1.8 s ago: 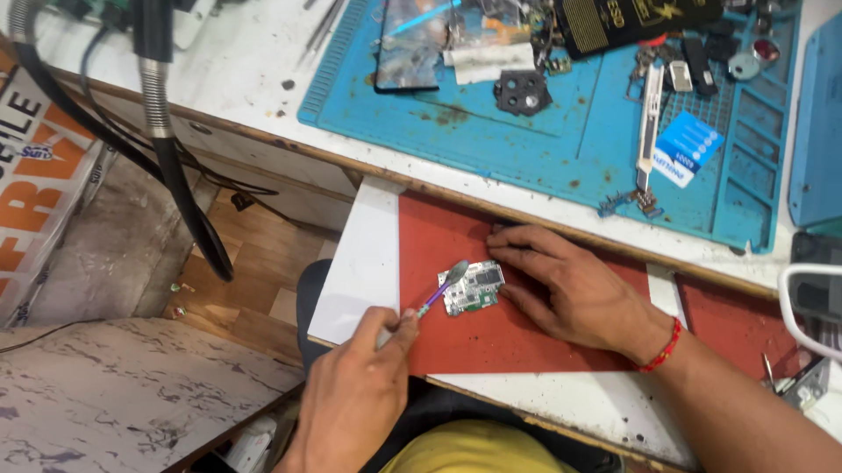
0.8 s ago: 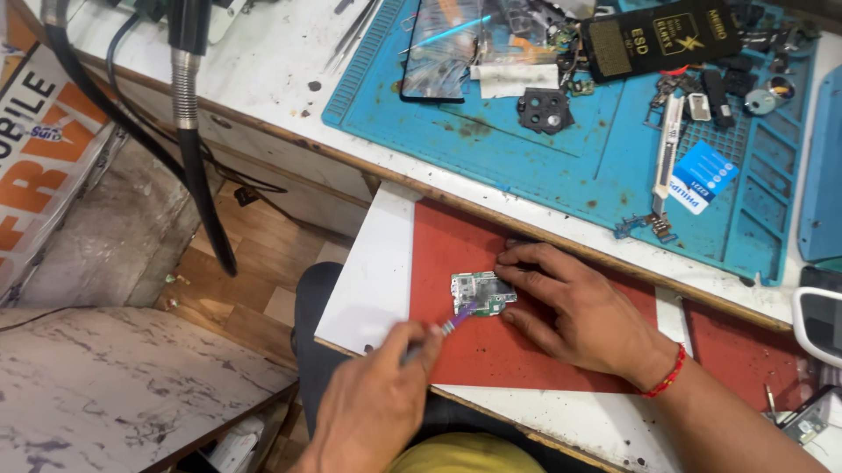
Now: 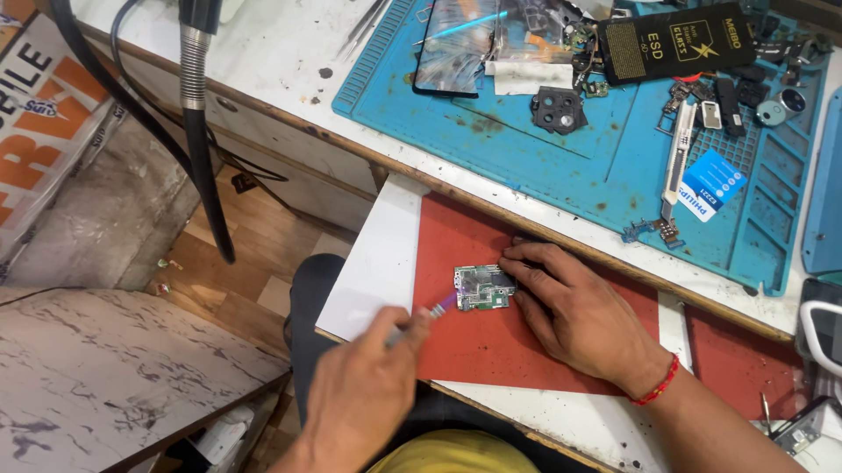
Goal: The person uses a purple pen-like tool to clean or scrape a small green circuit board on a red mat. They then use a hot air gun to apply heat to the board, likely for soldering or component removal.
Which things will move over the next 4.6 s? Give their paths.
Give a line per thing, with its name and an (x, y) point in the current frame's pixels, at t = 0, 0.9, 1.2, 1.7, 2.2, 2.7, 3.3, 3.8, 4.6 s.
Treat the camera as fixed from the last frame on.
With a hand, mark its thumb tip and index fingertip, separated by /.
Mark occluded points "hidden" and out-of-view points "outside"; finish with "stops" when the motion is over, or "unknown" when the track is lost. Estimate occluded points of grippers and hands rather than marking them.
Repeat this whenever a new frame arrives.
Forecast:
purple and teal toothbrush: (429, 315) (421, 304) (423, 312) (433, 330) (441, 330) (424, 324) (428, 321) (444, 333) (430, 314)
right hand: (520, 301)/(502, 264) (504, 312)/(494, 265) stops

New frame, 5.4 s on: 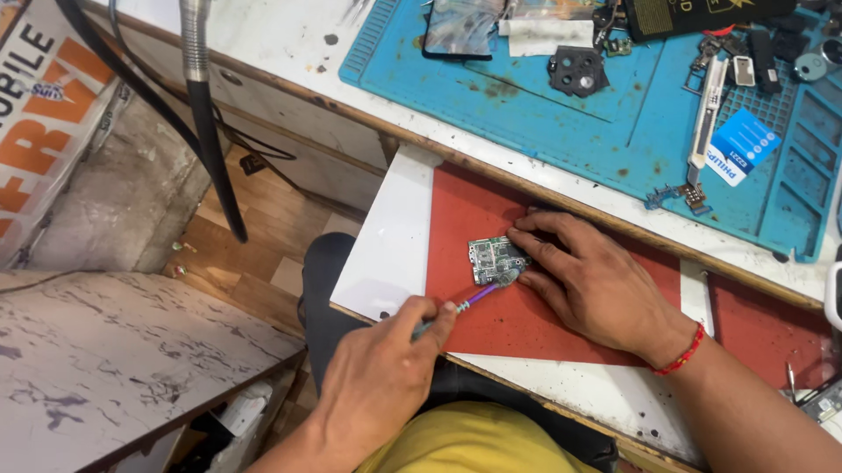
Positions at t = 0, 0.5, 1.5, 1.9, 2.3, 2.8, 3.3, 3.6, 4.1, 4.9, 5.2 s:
purple and teal toothbrush: (457, 310) (517, 333) (547, 278) (548, 292) (551, 289) (542, 304) (548, 308) (563, 288) (544, 305) (559, 292) (527, 302)
small green circuit board: (499, 259) (496, 256) (498, 274) (502, 272) (502, 275) (499, 275) (509, 272) (510, 277) (503, 270) (502, 274) (507, 269)
left hand: (429, 331)/(441, 300) (505, 370)/(518, 365) (497, 302)/(471, 271) (495, 307)/(473, 270) (495, 306)/(471, 265) (492, 307)/(468, 267) (500, 304)/(470, 262) (506, 310)/(474, 266) (486, 307)/(465, 258) (493, 310)/(462, 257) (493, 309)/(465, 252)
right hand: (524, 283)/(514, 235) (525, 339)/(500, 319) (569, 335)/(536, 267) (575, 342)/(542, 274) (572, 335)/(541, 270) (571, 343)/(543, 280) (584, 338)/(545, 278) (580, 335)/(540, 280) (568, 358)/(530, 289) (584, 352)/(544, 285) (566, 340)/(522, 281)

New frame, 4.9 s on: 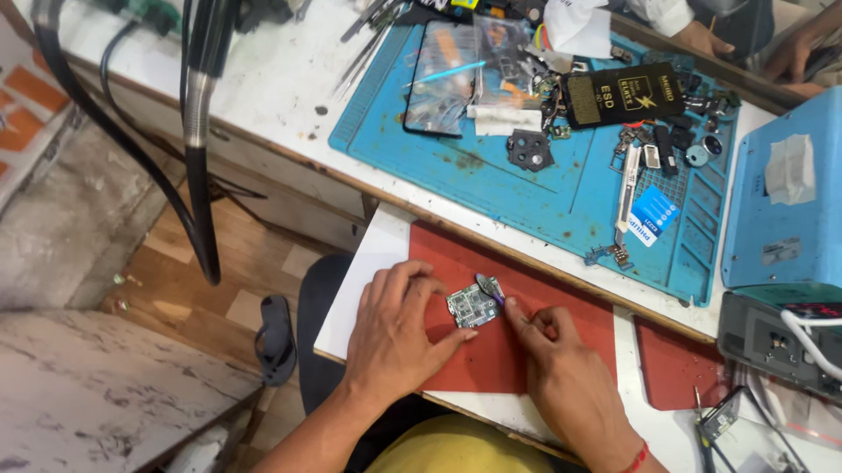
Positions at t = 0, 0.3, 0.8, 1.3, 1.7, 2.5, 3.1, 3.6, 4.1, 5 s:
purple and teal toothbrush: (517, 317) (492, 326) (495, 327) (488, 327) (502, 315) (498, 329) (527, 300) (526, 317) (523, 323) (530, 324)
right hand: (538, 365)/(505, 311) (524, 357)/(487, 308) (529, 353)/(493, 300) (525, 359)/(487, 304) (531, 360)/(495, 305) (534, 361)/(496, 303) (542, 351)/(511, 296) (549, 367)/(515, 309) (547, 357)/(516, 300) (558, 367)/(521, 303)

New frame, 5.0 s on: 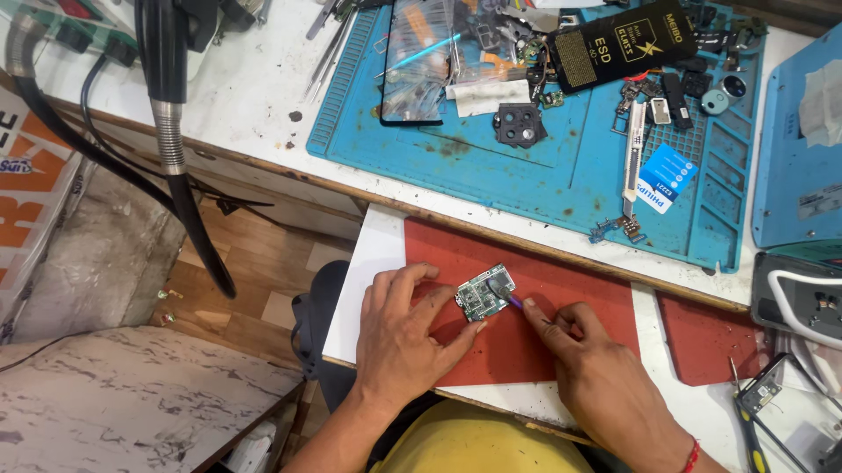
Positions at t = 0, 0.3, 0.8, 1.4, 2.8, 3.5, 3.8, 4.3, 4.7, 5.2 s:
purple and teal toothbrush: (538, 317) (534, 297) (541, 325) (537, 298) (518, 323) (503, 328) (495, 312) (530, 308) (541, 296) (509, 319)
right hand: (570, 360)/(526, 296) (562, 339)/(528, 284) (565, 351)/(530, 292) (560, 348)/(513, 289) (552, 353)/(508, 294) (542, 364)/(497, 306) (532, 347)/(488, 291) (559, 340)/(515, 279) (560, 343)/(519, 285) (543, 350)/(498, 292)

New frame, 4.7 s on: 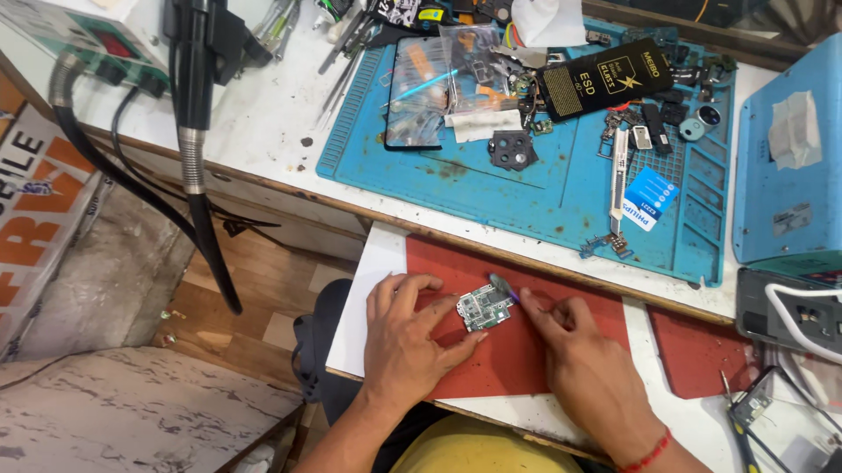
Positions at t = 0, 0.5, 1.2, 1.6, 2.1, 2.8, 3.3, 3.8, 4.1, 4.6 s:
purple and teal toothbrush: (534, 310) (505, 333) (608, 318) (624, 331) (610, 335) stops
black hot air gun: (193, 60) (193, 60) (204, 50) (283, 112) (477, 372) (371, 326) (372, 336) (380, 365) (381, 352) (389, 345)
left hand: (478, 338)/(455, 302) (477, 339)/(452, 296) (246, 147)/(201, 133) (282, 169)/(251, 131) (420, 419)/(363, 397) (412, 307)/(419, 293) (414, 306)/(420, 297) (409, 321)/(411, 310) (419, 324)/(419, 310) (427, 327)/(423, 311)
right hand: (554, 356)/(514, 301) (539, 364)/(494, 308) (611, 322)/(610, 305) (608, 347)/(635, 315) (496, 388)/(511, 334) (523, 340)/(511, 284) (513, 323)/(507, 290) (515, 326)/(504, 291) (512, 323)/(501, 288) (508, 318)/(498, 283)

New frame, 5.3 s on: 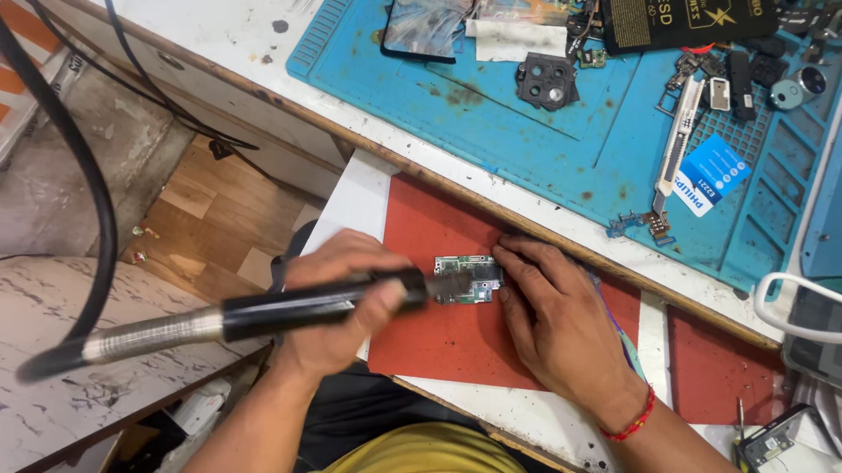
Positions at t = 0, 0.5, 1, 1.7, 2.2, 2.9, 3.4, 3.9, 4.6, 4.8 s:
black hot air gun: (329, 302) (339, 321) (329, 299) (318, 291) (320, 293) (332, 304) (327, 310) (313, 295) (301, 289) (295, 299)
left hand: (402, 291)/(401, 266) (399, 295)/(396, 265) (401, 290)/(398, 260) (397, 288)/(394, 257) (395, 289)/(392, 260) (397, 287)/(393, 263) (391, 288)/(386, 260) (381, 281)/(381, 258) (370, 277)/(374, 257) (368, 285)/(375, 272)
right hand: (503, 291)/(497, 249) (505, 295)/(496, 253) (501, 291)/(493, 249) (499, 290)/(494, 249) (499, 292)/(494, 252) (499, 291)/(493, 252) (499, 289)/(492, 250) (499, 290)/(491, 250) (498, 290)/(493, 249) (481, 310)/(482, 243)

